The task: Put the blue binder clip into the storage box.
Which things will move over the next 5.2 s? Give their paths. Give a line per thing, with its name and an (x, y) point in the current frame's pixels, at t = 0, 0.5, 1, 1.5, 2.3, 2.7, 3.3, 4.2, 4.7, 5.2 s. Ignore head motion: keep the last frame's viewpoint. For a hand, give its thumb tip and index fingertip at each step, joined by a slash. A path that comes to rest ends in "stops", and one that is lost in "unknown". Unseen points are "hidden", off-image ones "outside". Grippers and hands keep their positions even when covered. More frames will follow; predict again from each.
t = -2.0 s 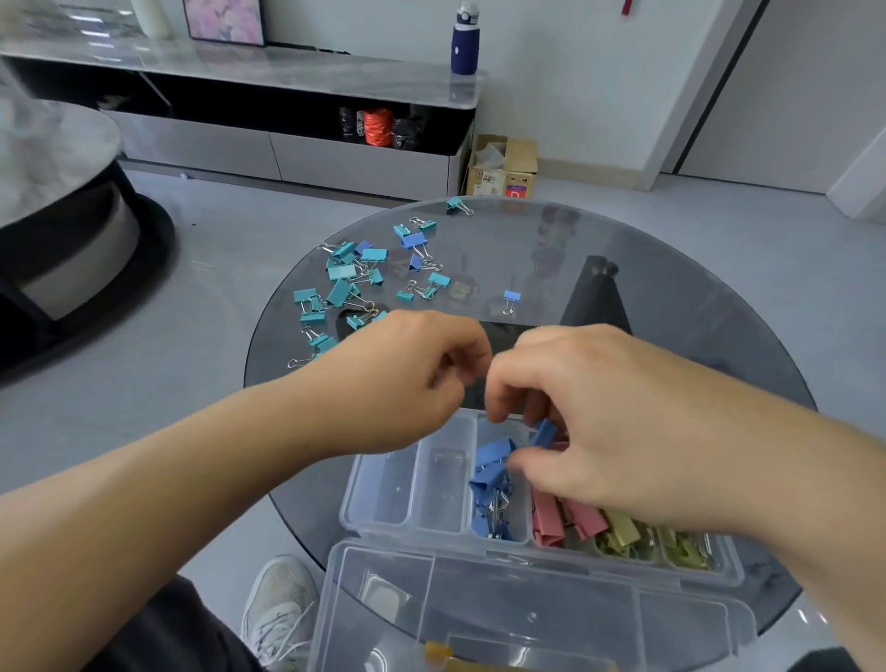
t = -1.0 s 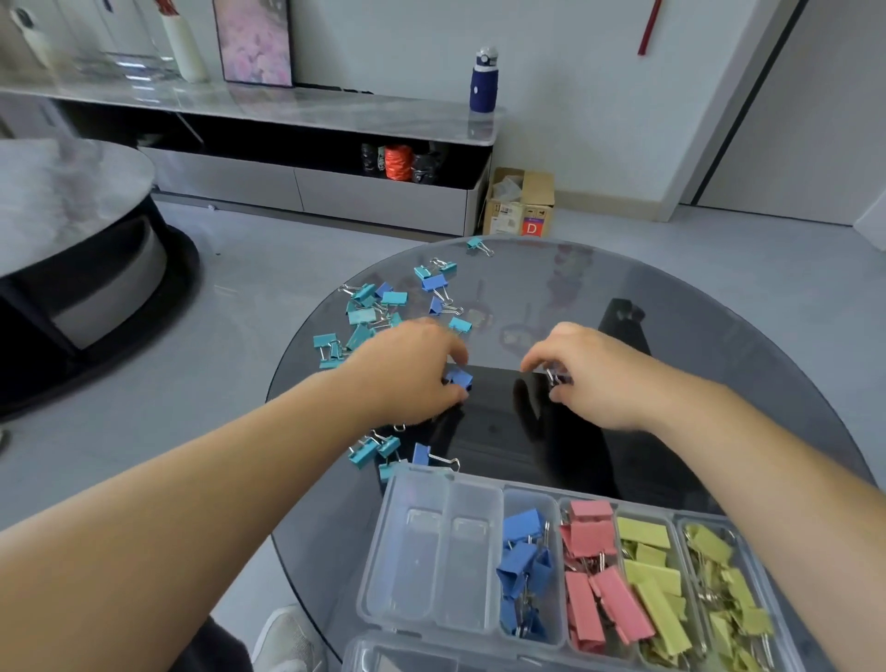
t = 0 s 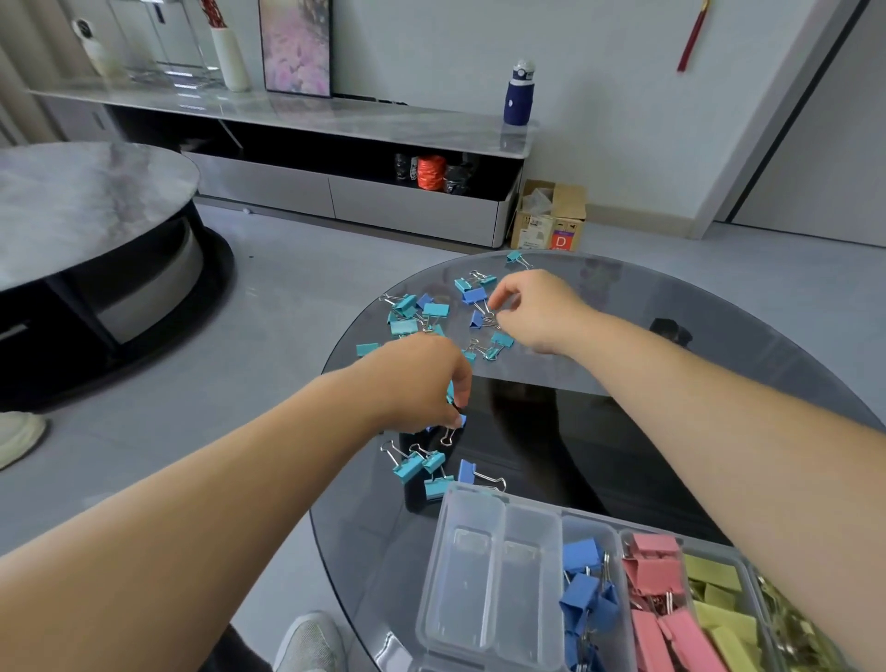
blue binder clip: (604, 424) (624, 460) (661, 525) (686, 468) (625, 571) hidden hidden hidden hidden hidden
blue binder clip: (478, 319) (507, 304) (603, 472) (685, 446) (600, 566) (565, 577) hidden hidden hidden hidden
blue binder clip: hidden hidden hidden (599, 532) hidden hidden (606, 601) hidden hidden hidden
left hand: (468, 413)/(461, 401) (494, 424)/(475, 414) (576, 445)/(574, 463) (636, 562)/(612, 531) (550, 543)/(575, 514) (557, 562)/(579, 525) (613, 621)/(594, 559) (595, 556)/(578, 544) (433, 315)/(448, 317) (415, 303)/(434, 294)
right hand: (504, 309)/(487, 311) (501, 308)/(508, 304) (605, 486)/(570, 486) (686, 475)/(661, 406) (579, 559)/(580, 560) (571, 600)/(596, 617) (637, 635)/(618, 622) outside (546, 319)/(522, 327) (466, 307)/(483, 297)

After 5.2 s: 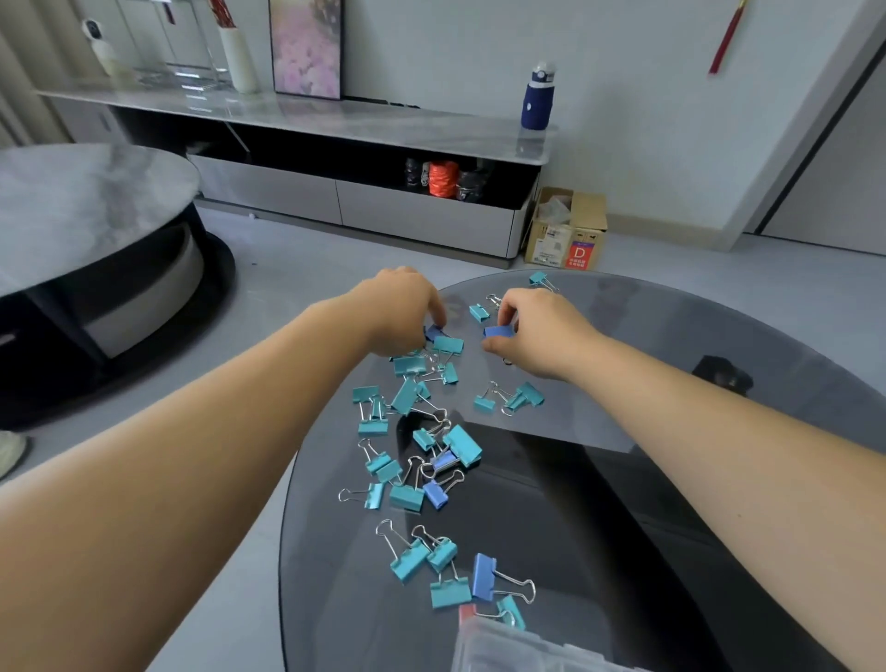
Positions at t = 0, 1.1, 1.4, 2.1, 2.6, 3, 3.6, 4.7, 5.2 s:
blue binder clip: (498, 331) (472, 480) (502, 472) (533, 466) (596, 479) (778, 656) outside hidden hidden
blue binder clip: (433, 334) (474, 330) (439, 368) hidden hidden hidden hidden outside outside
blue binder clip: (436, 493) (438, 497) (459, 494) (508, 486) (561, 490) (666, 659) hidden hidden hidden
blue binder clip: (446, 461) (446, 461) (446, 461) (476, 467) (480, 465) (487, 471) (499, 481) hidden hidden
left hand: (423, 334)/(445, 323) (461, 331)/(468, 326) (442, 365)/(467, 346) (479, 483)/(457, 471) (462, 460)/(446, 464) (471, 503)/(439, 486) (502, 446)/(489, 460) (662, 660)/outside outside
right hand: (483, 339)/(503, 328) (436, 508)/(408, 491) (469, 501)/(486, 488) (499, 494)/(522, 481) (553, 499)/(576, 487) outside/(674, 663) outside outside outside

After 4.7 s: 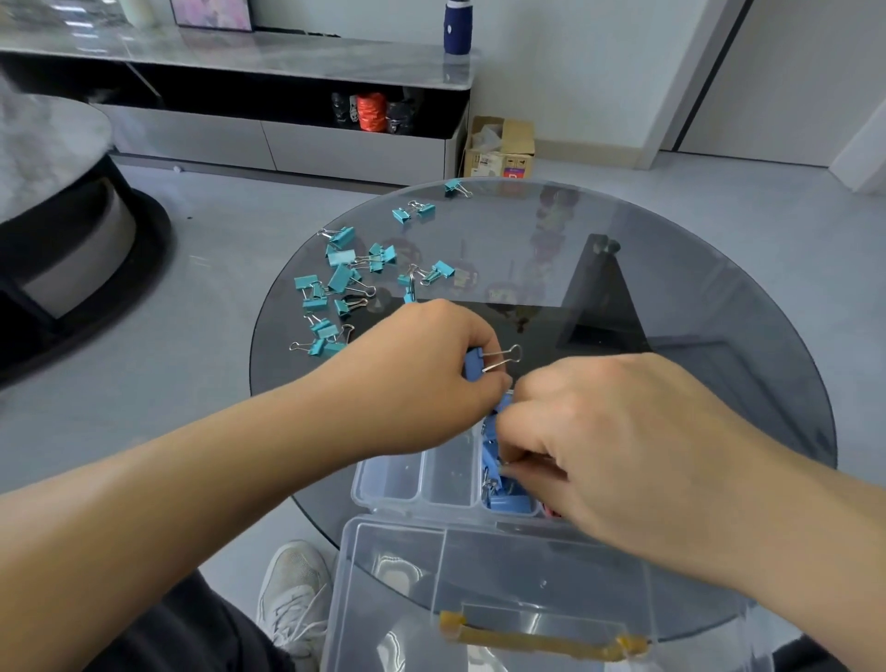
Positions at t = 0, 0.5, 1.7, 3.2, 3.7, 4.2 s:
blue binder clip: (473, 364) (481, 373) (531, 386) hidden hidden hidden
blue binder clip: (405, 377) (405, 377) (405, 377) (405, 377) (405, 377) (431, 354)
left hand: (501, 371)/(481, 389) (523, 392)/(502, 390) (515, 414)/(504, 417) (511, 412)/(495, 413) (375, 315)/(379, 316) (396, 346)/(385, 334)
right hand: (518, 484)/(534, 492) (532, 397)/(523, 400) (533, 401)/(544, 390) (509, 456)/(517, 455) (448, 346)/(442, 337) (435, 363)/(444, 340)

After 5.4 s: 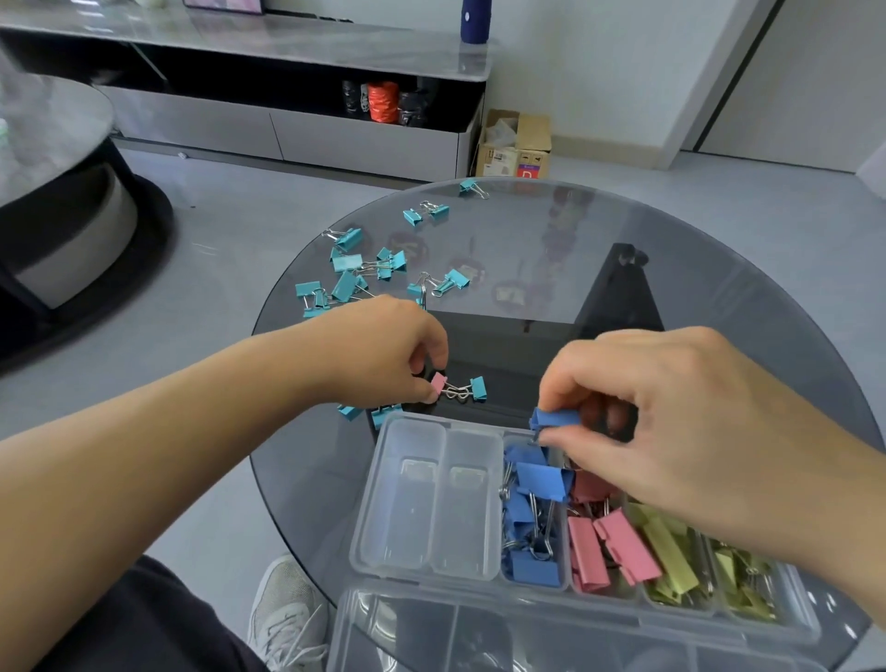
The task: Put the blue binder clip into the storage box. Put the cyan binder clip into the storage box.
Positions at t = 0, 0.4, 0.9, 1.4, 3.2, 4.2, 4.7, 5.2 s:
blue binder clip: (555, 418) (534, 444) (526, 453) hidden hidden hidden hidden hidden
pink binder clip: (438, 385) (439, 350) (462, 357) (594, 436) hidden hidden hidden hidden
cyan binder clip: (468, 184) (468, 184) (468, 184) (468, 184) (468, 184) (465, 178) (440, 250) (510, 274)
cyan binder clip: (411, 216) (411, 216) (411, 216) (411, 216) (411, 216) (411, 216) (402, 248) (435, 262)
left hand: (443, 387)/(444, 372) (441, 357)/(432, 347) (470, 369)/(458, 358) (612, 459)/(583, 412) (559, 395)/(552, 401) (389, 207)/(404, 179) (403, 259)/(434, 232) (448, 287)/(441, 273)
right hand: (552, 447)/(559, 438) (535, 434)/(540, 450) (519, 441)/(545, 447) (598, 431)/(611, 427) outside (470, 189)/(451, 172) (432, 256)/(426, 241) (503, 288)/(496, 275)

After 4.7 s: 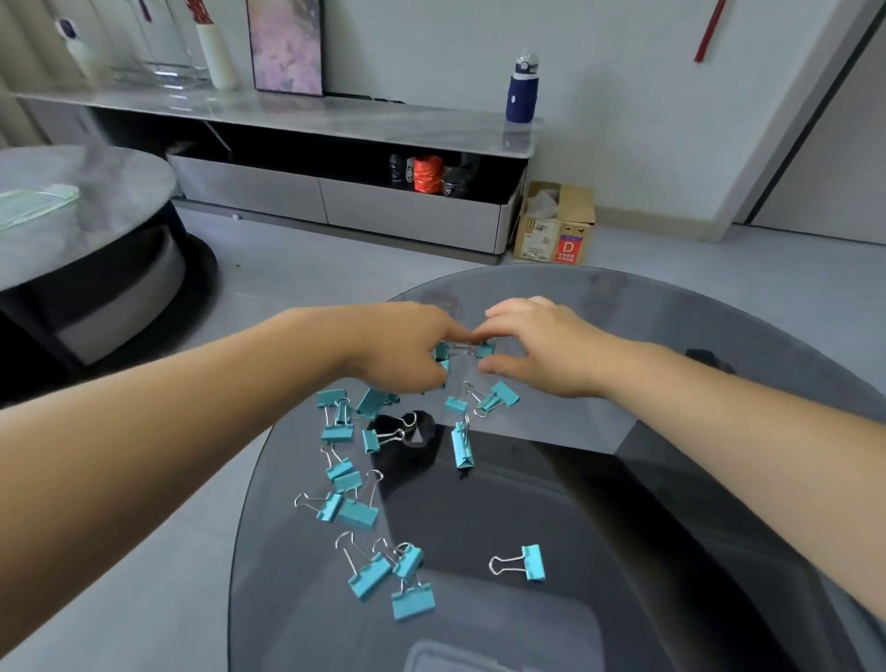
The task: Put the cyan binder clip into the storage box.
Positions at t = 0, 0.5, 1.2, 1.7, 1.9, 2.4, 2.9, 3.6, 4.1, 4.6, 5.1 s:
cyan binder clip: (485, 352) (571, 395) (632, 507) outside outside hidden hidden hidden hidden hidden hidden
cyan binder clip: (442, 352) (479, 373) (475, 497) outside outside hidden hidden hidden hidden hidden hidden
cyan binder clip: (461, 448) (461, 448) (461, 448) (461, 448) (461, 448) (461, 448) (478, 440) (503, 554) outside hidden hidden
cyan binder clip: (533, 563) (533, 563) (533, 563) (533, 563) (533, 563) (533, 563) (542, 466) (578, 515) (607, 662) outside hidden
cyan binder clip: hidden hidden hidden hidden hidden hidden hidden (533, 493) (533, 493) (533, 493) (524, 438)
left hand: (441, 367)/(479, 333) (494, 404)/(485, 385) (593, 491)/(558, 447) outside outside (498, 531)/(507, 428) (478, 462)/(495, 420) (505, 586)/(538, 537) outside (470, 601)/(486, 622) (412, 554)/(421, 458)
right hand: (476, 361)/(468, 340) (560, 410)/(552, 393) (595, 504)/(616, 505) outside outside (550, 550)/(530, 441) (517, 501)/(506, 449) (574, 537)/(559, 518) outside/(564, 658) outside (516, 467)/(489, 407)

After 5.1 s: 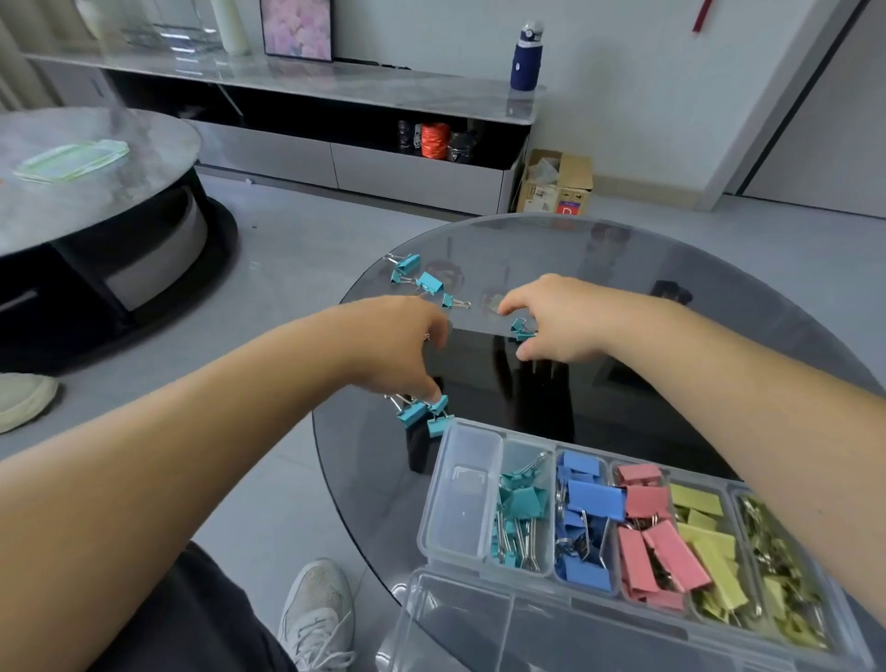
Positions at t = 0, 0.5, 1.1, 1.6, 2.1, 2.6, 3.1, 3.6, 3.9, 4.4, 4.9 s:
cyan binder clip: (522, 330) (521, 367) (533, 388) (517, 500) hidden hidden hidden hidden hidden hidden hidden
bunch of cyan binder clips: (424, 409) (447, 399) (439, 385) (453, 386) (457, 351) (482, 329) (547, 483) (491, 432) (457, 508) stops
cyan binder clip: (440, 425) (440, 425) (440, 425) (440, 425) (440, 425) (468, 408) (538, 353) (539, 346) (517, 345) hidden hidden
cyan binder clip: hidden hidden hidden hidden hidden hidden (401, 312) (401, 312) (401, 312) (401, 312) (429, 327)
bunch of cyan binder clips: (387, 367) (387, 367) (387, 367) (387, 367) (387, 367) (387, 367) (387, 367) (386, 362) (385, 359) (384, 355) (397, 337)
left hand: (441, 397)/(445, 340) (446, 410)/(462, 408) (439, 405)/(456, 374) (453, 397)/(473, 388) (452, 342)/(469, 340) (474, 326)/(480, 308) (557, 475)/(561, 463) (486, 434)/(492, 411) (483, 514)/(500, 486) (400, 380)/(363, 303) (420, 362)/(407, 321)
right hand: (515, 351)/(495, 313) (526, 369)/(520, 366) (543, 394)/(533, 390) (512, 508)/(498, 488) (520, 364)/(523, 365) (468, 416)/(463, 401) (535, 360)/(533, 348) (533, 353)/(534, 339) (514, 351)/(513, 342) (443, 394)/(448, 387) (418, 350)/(417, 326)

